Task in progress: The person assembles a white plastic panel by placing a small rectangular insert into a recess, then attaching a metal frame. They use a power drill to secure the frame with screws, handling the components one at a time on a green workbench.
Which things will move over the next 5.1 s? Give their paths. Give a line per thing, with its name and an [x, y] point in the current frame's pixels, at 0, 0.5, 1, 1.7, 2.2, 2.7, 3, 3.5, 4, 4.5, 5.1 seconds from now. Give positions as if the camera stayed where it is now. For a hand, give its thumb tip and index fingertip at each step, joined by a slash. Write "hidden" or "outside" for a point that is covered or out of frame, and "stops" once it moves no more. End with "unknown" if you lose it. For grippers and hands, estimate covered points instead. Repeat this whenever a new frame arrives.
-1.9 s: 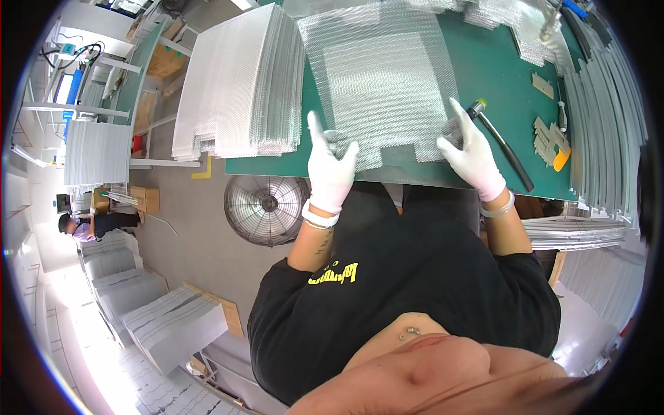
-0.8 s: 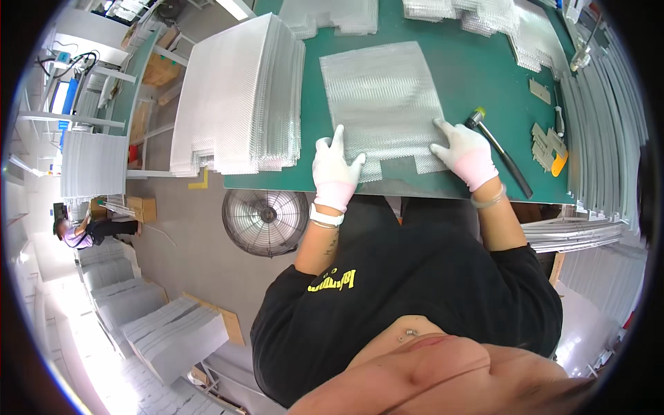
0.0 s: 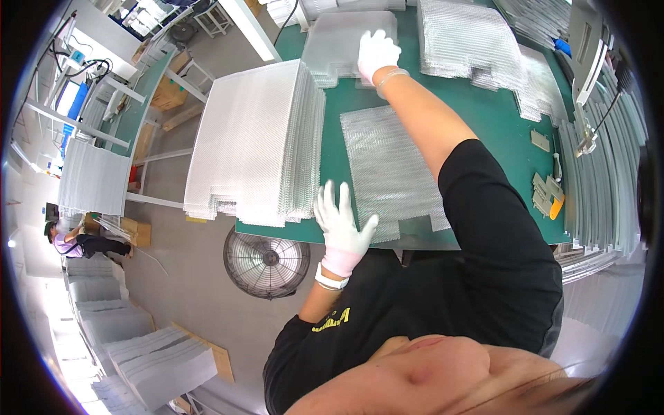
notched silver mesh sheet: [348, 44] [350, 22] [345, 31] [370, 2] [355, 9] [232, 141] [224, 133] [336, 196] [410, 173] [410, 171] [417, 168]
left hand: [374, 217]/[342, 182] [364, 223]/[335, 191] [368, 225]/[339, 194] [376, 229]/[353, 198] [352, 233]/[334, 204] [195, 171]/[172, 155] [163, 164]/[159, 149] [296, 223]/[230, 199] [381, 208]/[359, 179] [377, 209]/[358, 182] [376, 210]/[358, 183]
right hand: [368, 56]/[372, 35] [390, 22]/[398, 8] [381, 28]/[381, 18] [388, 7]/outside [425, 22]/[427, 4] [277, 170]/[300, 119] [280, 144]/[307, 94] [432, 186]/[437, 125] [450, 198]/[457, 167] [443, 202]/[451, 173] [446, 203]/[450, 180]

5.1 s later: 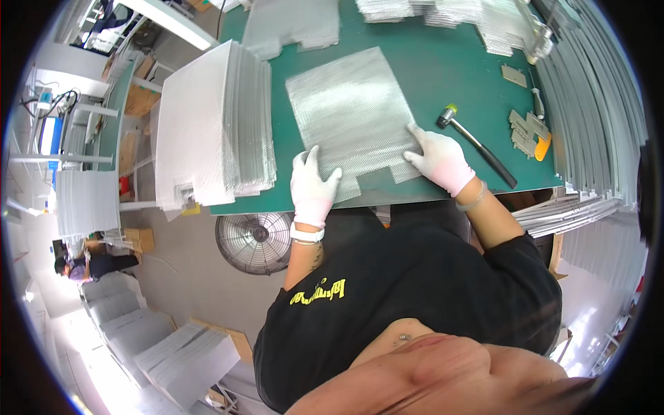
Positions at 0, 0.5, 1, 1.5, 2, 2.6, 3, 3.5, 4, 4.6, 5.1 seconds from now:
notched silver mesh sheet: [351, 119] [360, 109] [360, 109] [360, 109] hidden hidden hidden hidden hidden hidden hidden
notched silver mesh sheet: [505, 21] [514, 22] [504, 15] [337, 61] [346, 108] [350, 115] [351, 119] [352, 120] [359, 126] [365, 144] [367, 144]
small gray-green plastic insert: [514, 76] [514, 76] [514, 76] [514, 76] [514, 76] [514, 76] [514, 76] [514, 76] [511, 77] [508, 79] [396, 210]
left hand: [338, 171]/[314, 146] [331, 167]/[308, 136] [340, 179]/[307, 145] [374, 145]/[365, 117] [343, 160]/[295, 131] [344, 164]/[310, 138] [341, 160]/[308, 137] [342, 167]/[310, 138] [341, 179]/[325, 143] [368, 242]/[375, 238] [367, 208]/[375, 209]
right hand: [411, 152]/[413, 127] [478, 22]/[491, 26] outside/[546, 4] [387, 162]/[410, 101] [417, 143]/[432, 92] [407, 147]/[417, 106] [409, 143]/[415, 106] [408, 151]/[413, 115] [499, 71]/[495, 55] [503, 94]/[503, 81] [402, 209]/[392, 206]

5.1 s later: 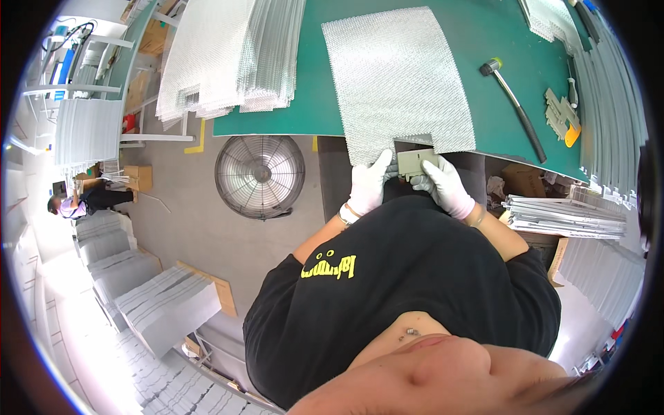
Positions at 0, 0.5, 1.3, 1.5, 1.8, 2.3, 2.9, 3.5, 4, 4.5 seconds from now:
notched silver mesh sheet: [397, 83] [398, 84] [400, 85] [400, 85] [399, 85] [400, 84] [420, 107] [430, 90] [423, 69] [423, 69]
small gray-green plastic insert: [416, 162] [417, 162] [419, 163] [414, 162] [413, 171] [420, 156] [452, 179] [430, 141] [415, 121] [415, 121]
left hand: [387, 151]/[395, 156] [387, 155]/[395, 156] [390, 158]/[395, 156] [401, 160]/[408, 162] [402, 164]/[410, 166] [409, 180]/[419, 165] [451, 162]/[467, 137] [433, 124]/[453, 102] [441, 204]/[455, 189] [265, 150]/[302, 155]
right hand: [424, 160]/[413, 157] [423, 160]/[418, 161] [423, 162]/[414, 164] [423, 159]/[415, 162] [438, 152]/[430, 158] [423, 161]/[407, 164] [462, 164]/[456, 161] [438, 171]/[433, 168] [488, 194]/[487, 190] [533, 192]/[514, 178]

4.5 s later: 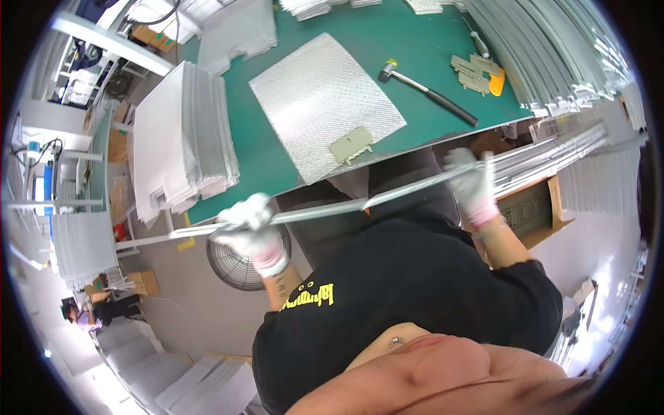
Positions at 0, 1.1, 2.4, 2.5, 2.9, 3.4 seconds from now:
notched silver mesh sheet: [325, 106] [325, 106] [325, 106] [325, 106] [295, 107] [277, 101]
small gray-green plastic insert: [351, 144] [351, 144] [351, 144] [351, 144] [329, 131] [339, 145]
bendable metal frame strip: [365, 204] [429, 190] [421, 161] [415, 159] [416, 167] [423, 175]
left hand: [222, 224]/[251, 219] [372, 154]/[381, 142] [320, 165]/[308, 144] [267, 163]/[267, 150] [275, 168]/[256, 143] [263, 196]/[236, 175]
right hand: [482, 156]/[458, 154] [399, 152]/[396, 128] [363, 99]/[366, 98] [362, 102]/[364, 100] [376, 109]/[376, 109] [402, 123]/[385, 100]

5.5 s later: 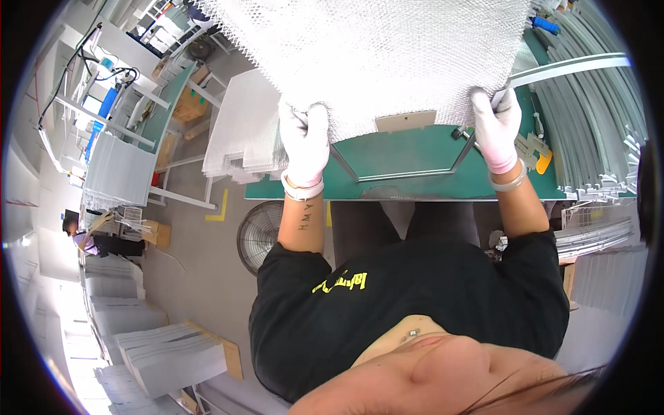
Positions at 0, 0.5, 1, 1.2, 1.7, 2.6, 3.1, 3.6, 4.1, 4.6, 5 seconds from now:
notched silver mesh sheet: [384, 50] [383, 87] [399, 120] [399, 118] [395, 114] [430, 221] [430, 226] [423, 222] [376, 115] [379, 100] [381, 101]
small gray-green plastic insert: [406, 121] [405, 154] [406, 173] [406, 174] [403, 163] [407, 173] [407, 176] [403, 174] [386, 150] [386, 144] [391, 145]
bendable metal frame strip: [467, 147] [485, 118] [487, 124] [484, 122] [472, 114] [486, 186] [485, 186] [480, 179] [452, 123] [446, 107] [456, 100]
left hand: [318, 104]/[311, 92] [347, 146]/[342, 133] [363, 169]/[356, 155] [380, 176]/[347, 158] [334, 148]/[318, 127] [381, 219]/[390, 196] [366, 202]/[370, 192] [353, 191]/[355, 179] [304, 119]/[299, 109] [317, 99]/[315, 95] [322, 96]/[317, 97]
right hand: [473, 89]/[475, 88] [462, 129]/[459, 114] [449, 159]/[450, 144] [433, 166]/[453, 143] [497, 90]/[487, 72] [531, 252]/[518, 227] [529, 245]/[519, 229] [525, 233]/[513, 211] [467, 84]/[466, 80] [449, 57]/[486, 23] [461, 66]/[438, 36]

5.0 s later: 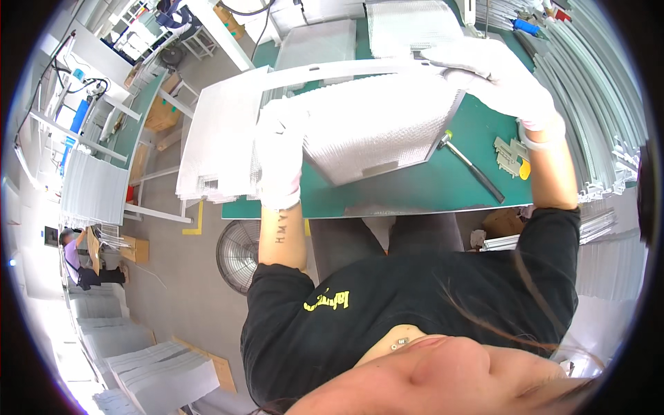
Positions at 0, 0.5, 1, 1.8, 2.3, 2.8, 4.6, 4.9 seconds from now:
notched silver mesh sheet: [371, 124] [390, 146] [384, 153] [377, 158] [392, 141] [349, 126] [364, 118] [364, 118]
small gray-green plastic insert: [380, 168] [392, 189] [384, 195] [381, 200] [390, 193] hidden [313, 118] [315, 116]
bendable metal frame strip: [449, 119] [466, 145] [461, 156] [458, 164] [469, 136] [328, 109] [371, 90] [371, 89]
black-handled mallet: [471, 167] [471, 167] [471, 167] [471, 167] [471, 167] [494, 154] [483, 162] [483, 162]
power screwdriver with gray feeder arm: hidden hidden hidden hidden hidden hidden [486, 90] [479, 103]
left hand: [302, 114]/[296, 115] [334, 127]/[318, 113] [329, 119]/[279, 103] [317, 132]/[286, 120] [306, 117]/[287, 104] [451, 149]/[464, 141] [468, 115]/[460, 113] [466, 114]/[465, 110]
right hand: [454, 81]/[432, 50] [428, 105]/[396, 92] [417, 109]/[361, 94] [411, 122]/[364, 106] [496, 127]/[495, 108] [494, 170]/[491, 164] unknown

